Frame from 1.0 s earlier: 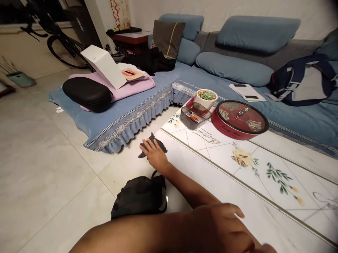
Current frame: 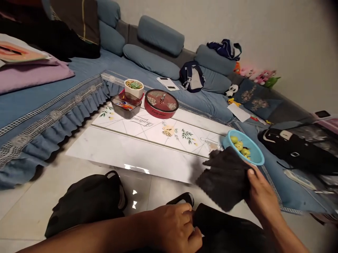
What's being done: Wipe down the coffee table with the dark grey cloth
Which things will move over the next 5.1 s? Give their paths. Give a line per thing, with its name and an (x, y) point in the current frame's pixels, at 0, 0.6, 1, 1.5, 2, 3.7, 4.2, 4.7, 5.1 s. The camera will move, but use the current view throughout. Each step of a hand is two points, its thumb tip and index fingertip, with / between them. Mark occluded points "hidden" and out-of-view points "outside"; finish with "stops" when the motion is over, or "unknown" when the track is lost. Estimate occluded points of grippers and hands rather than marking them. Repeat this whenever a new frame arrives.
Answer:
dark grey cloth: (177, 171) (194, 171) (171, 166) (187, 154) (191, 140) (198, 156) (192, 119) (192, 128) (195, 162)
left hand: (196, 230)/(194, 230) (202, 226)/(197, 230) (207, 224)/(211, 224) (215, 221)/(221, 216) (202, 219)/(207, 213) unknown

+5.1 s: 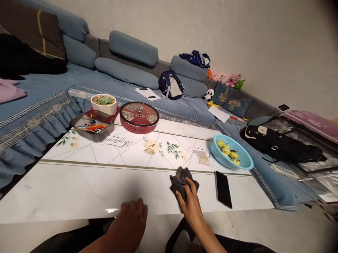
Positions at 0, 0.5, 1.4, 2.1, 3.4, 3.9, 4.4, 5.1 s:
dark grey cloth: (183, 182) (184, 161) (180, 141) (166, 131) (162, 121) (176, 135) (178, 140) (173, 151)
left hand: (139, 224)/(147, 207) (141, 220)/(149, 199) (152, 224)/(155, 206) (150, 216)/(153, 209) unknown
right hand: (178, 191)/(177, 184) (186, 166)/(186, 157) (179, 143)/(177, 139) (167, 137)/(165, 133) (161, 123)/(158, 119) (178, 140)/(174, 136) (180, 147)/(176, 141) (177, 161)/(174, 152)

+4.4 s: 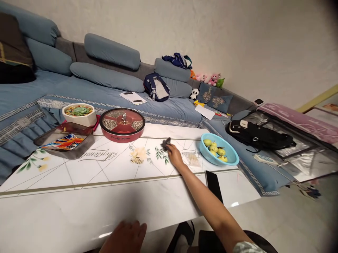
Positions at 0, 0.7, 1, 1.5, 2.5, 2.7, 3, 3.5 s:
dark grey cloth: (166, 144) (161, 157) (170, 167) (174, 179) (174, 170) (176, 178) (155, 156) (156, 153)
left hand: (134, 245)/(144, 227) (137, 246)/(148, 219) outside/(149, 222) outside/(152, 227) outside/(151, 241) outside/(150, 248) outside/(150, 243) outside/(151, 246)
right hand: (168, 152)/(163, 145) (166, 167)/(163, 158) (170, 174)/(169, 165) (173, 182)/(176, 180) (175, 173)/(175, 169) (175, 182)/(177, 180) (157, 158)/(158, 157) (158, 158)/(158, 157)

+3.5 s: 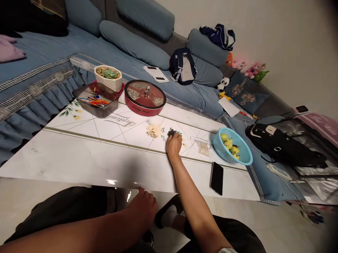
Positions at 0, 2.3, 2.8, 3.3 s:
dark grey cloth: (172, 133) (173, 123) (178, 133) (179, 133)
right hand: (173, 137)/(172, 136) (171, 127)/(169, 122) (177, 136)/(175, 131) (179, 136)/(178, 131)

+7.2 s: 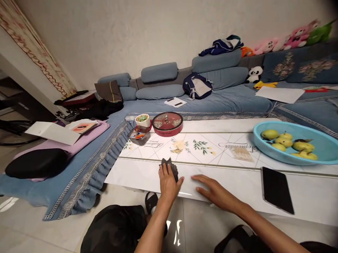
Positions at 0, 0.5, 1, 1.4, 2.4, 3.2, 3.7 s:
dark grey cloth: (170, 169) (147, 153) (179, 144) (159, 146) (154, 164) (148, 156) (169, 155)
left hand: (180, 173)/(170, 163) (150, 158)/(149, 152) (182, 151)/(182, 144) (161, 149)/(160, 144) (156, 168)/(154, 160) (150, 159)/(148, 155) (167, 156)/(166, 148)
right hand: (194, 187)/(188, 177) (214, 221)/(205, 220) unknown

